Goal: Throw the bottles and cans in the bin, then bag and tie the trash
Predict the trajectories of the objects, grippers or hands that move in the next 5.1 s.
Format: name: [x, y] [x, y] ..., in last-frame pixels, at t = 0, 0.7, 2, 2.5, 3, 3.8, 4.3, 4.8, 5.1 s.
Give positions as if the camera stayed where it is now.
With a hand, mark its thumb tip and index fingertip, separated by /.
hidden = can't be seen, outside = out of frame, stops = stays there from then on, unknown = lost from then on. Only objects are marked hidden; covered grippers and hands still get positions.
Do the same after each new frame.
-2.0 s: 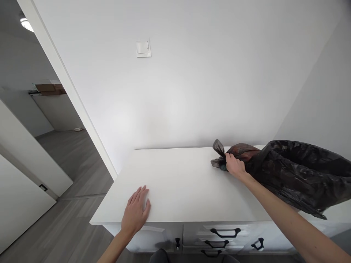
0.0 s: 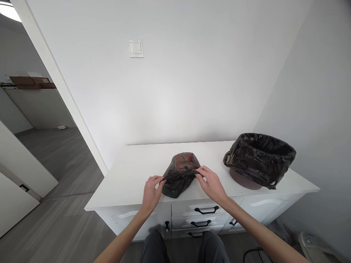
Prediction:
loose black plastic bag: [180, 174] [178, 173] [183, 179] [181, 176] [183, 178] [163, 182] [163, 182] [163, 182] [172, 187]
clear bottle with teal cap: hidden hidden hidden hidden [148, 165] [125, 160] [128, 158] stops
clear bottle with teal cap: hidden hidden hidden hidden [176, 188] [192, 145] [149, 149] [99, 176] [106, 172]
left hand: [165, 180]/[167, 181] [156, 174]/[162, 170] [162, 196]/[174, 188] [161, 182]/[170, 178] [125, 160]/[124, 154] [125, 148]/[121, 152] [136, 166]/[132, 153] [113, 181]/[101, 176] [118, 177]/[105, 175]
right hand: [197, 173]/[192, 176] [183, 198]/[169, 194] [193, 194]/[183, 189] [183, 184]/[175, 180] [182, 186]/[172, 182] [205, 146]/[203, 130] [150, 150]/[151, 140] [158, 182]/[151, 178] [190, 199]/[178, 195]

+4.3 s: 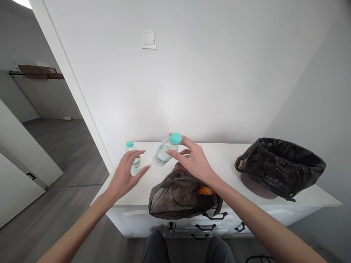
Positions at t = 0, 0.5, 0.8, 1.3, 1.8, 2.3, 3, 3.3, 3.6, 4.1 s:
loose black plastic bag: [182, 196] [182, 196] [184, 191] [186, 191] [186, 192] [187, 206] [187, 206] [194, 195] [187, 192] [186, 185]
clear bottle with teal cap: [166, 150] [107, 174] [113, 169] [122, 161] stops
orange soda can: [206, 191] hidden hidden hidden hidden [207, 199] [196, 190] [154, 167] [149, 168] [151, 163]
left hand: [147, 166]/[143, 151] [120, 179]/[108, 173] [125, 174]/[111, 172] [134, 166]/[119, 163] [124, 184]/[107, 179] [167, 191]/[165, 183] [204, 199]/[197, 178] [158, 169]/[149, 159] [152, 166]/[145, 160] [156, 162]/[146, 156]
right hand: [167, 151]/[166, 139] [178, 190]/[169, 184] [203, 205]/[189, 198] [217, 200]/[200, 190] [210, 195]/[198, 191] [217, 215]/[205, 191] [210, 211]/[203, 182] [224, 216]/[204, 197] [208, 217]/[191, 198] [203, 202]/[188, 190]

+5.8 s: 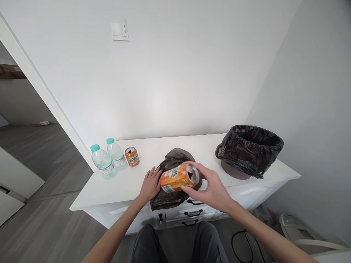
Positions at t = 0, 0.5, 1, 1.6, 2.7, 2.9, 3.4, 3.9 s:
loose black plastic bag: [175, 168] [177, 176] [176, 177] [176, 183] [172, 191] [173, 185] [181, 183] [184, 181]
orange soda can: [179, 178] [128, 174] [124, 171] stops
left hand: [163, 180]/[164, 171] [161, 182]/[163, 173] [155, 184]/[159, 170] [171, 184]/[174, 177] [138, 195]/[147, 195] [139, 189]/[151, 181] [163, 179]/[163, 169] [167, 198]/[174, 181]
right hand: [183, 188]/[182, 166] [119, 177]/[127, 169] [148, 177]/[144, 163] [199, 174]/[196, 171] [191, 161]/[189, 161] [196, 156]/[192, 154] [204, 162]/[200, 161] [208, 164]/[208, 161]

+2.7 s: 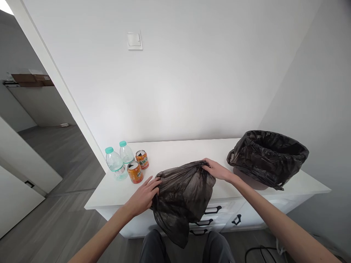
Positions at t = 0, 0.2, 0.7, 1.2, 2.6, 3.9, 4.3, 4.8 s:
loose black plastic bag: [183, 196] [185, 190] [191, 189] [194, 187] [181, 177] [179, 187] [177, 187] [181, 180]
left hand: [148, 198]/[157, 198] [150, 191]/[162, 184] [173, 182]/[173, 173] [177, 202]/[184, 186] [203, 185]/[207, 174] [180, 209]/[182, 210] [175, 206]/[183, 198] [172, 179]/[173, 170]
right hand: [202, 165]/[200, 165] [207, 160]/[203, 159] [215, 167]/[211, 165] [220, 169]/[220, 166] [210, 174]/[212, 180] [177, 173]/[176, 174] [178, 173]/[175, 176] [188, 179]/[188, 179]

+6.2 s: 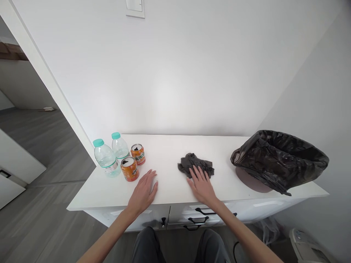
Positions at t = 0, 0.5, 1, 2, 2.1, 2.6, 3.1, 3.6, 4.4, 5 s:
brown bin with black liner: [275, 161] [275, 161] [275, 161] [267, 161] [262, 162] [199, 160] [196, 157] stops
loose black plastic bag: [195, 166] [220, 150] stops
clear bottle with teal cap: [106, 158] [106, 158] [106, 158] [106, 158] [106, 158] [106, 158] [106, 158] [68, 147] [197, 137] [191, 147]
left hand: [157, 184]/[159, 175] [159, 183]/[160, 177] [157, 183]/[159, 177] [156, 186]/[159, 180] [156, 186]/[158, 180] [154, 198]/[158, 190] [102, 152]/[99, 141] [42, 149]/[27, 124] [211, 133]/[205, 126] [208, 126]/[198, 125]
right hand: [188, 179]/[190, 168] [216, 157]/[217, 153] [211, 168]/[214, 160] [289, 158]/[288, 155] [284, 159]/[282, 158] [217, 166]/[217, 160] [228, 179]/[228, 178] [225, 180]/[222, 178] [228, 178]/[224, 177] [227, 178]/[224, 176]

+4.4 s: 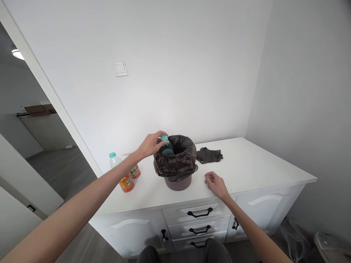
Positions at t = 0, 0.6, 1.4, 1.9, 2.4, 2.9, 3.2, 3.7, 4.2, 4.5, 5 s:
clear bottle with teal cap: [116, 162] [116, 162] [116, 162] [102, 158] [171, 141] hidden hidden hidden hidden hidden hidden
clear bottle with teal cap: [167, 147] [163, 155] [163, 155] [163, 155] [163, 155] hidden hidden hidden hidden hidden hidden
orange soda can: [135, 172] [135, 172] [135, 172] [135, 172] [135, 172] [135, 172] [135, 172] [134, 153] [172, 143] [171, 153] [171, 153]
left hand: [169, 142]/[168, 137] [170, 137]/[170, 137] [128, 146]/[127, 143] [102, 150]/[99, 147] [165, 132]/[164, 128] [147, 136]/[150, 138] [132, 159]/[129, 155] [132, 157]/[127, 151] [168, 143]/[163, 134] [146, 141]/[144, 138] [128, 181]/[127, 173]

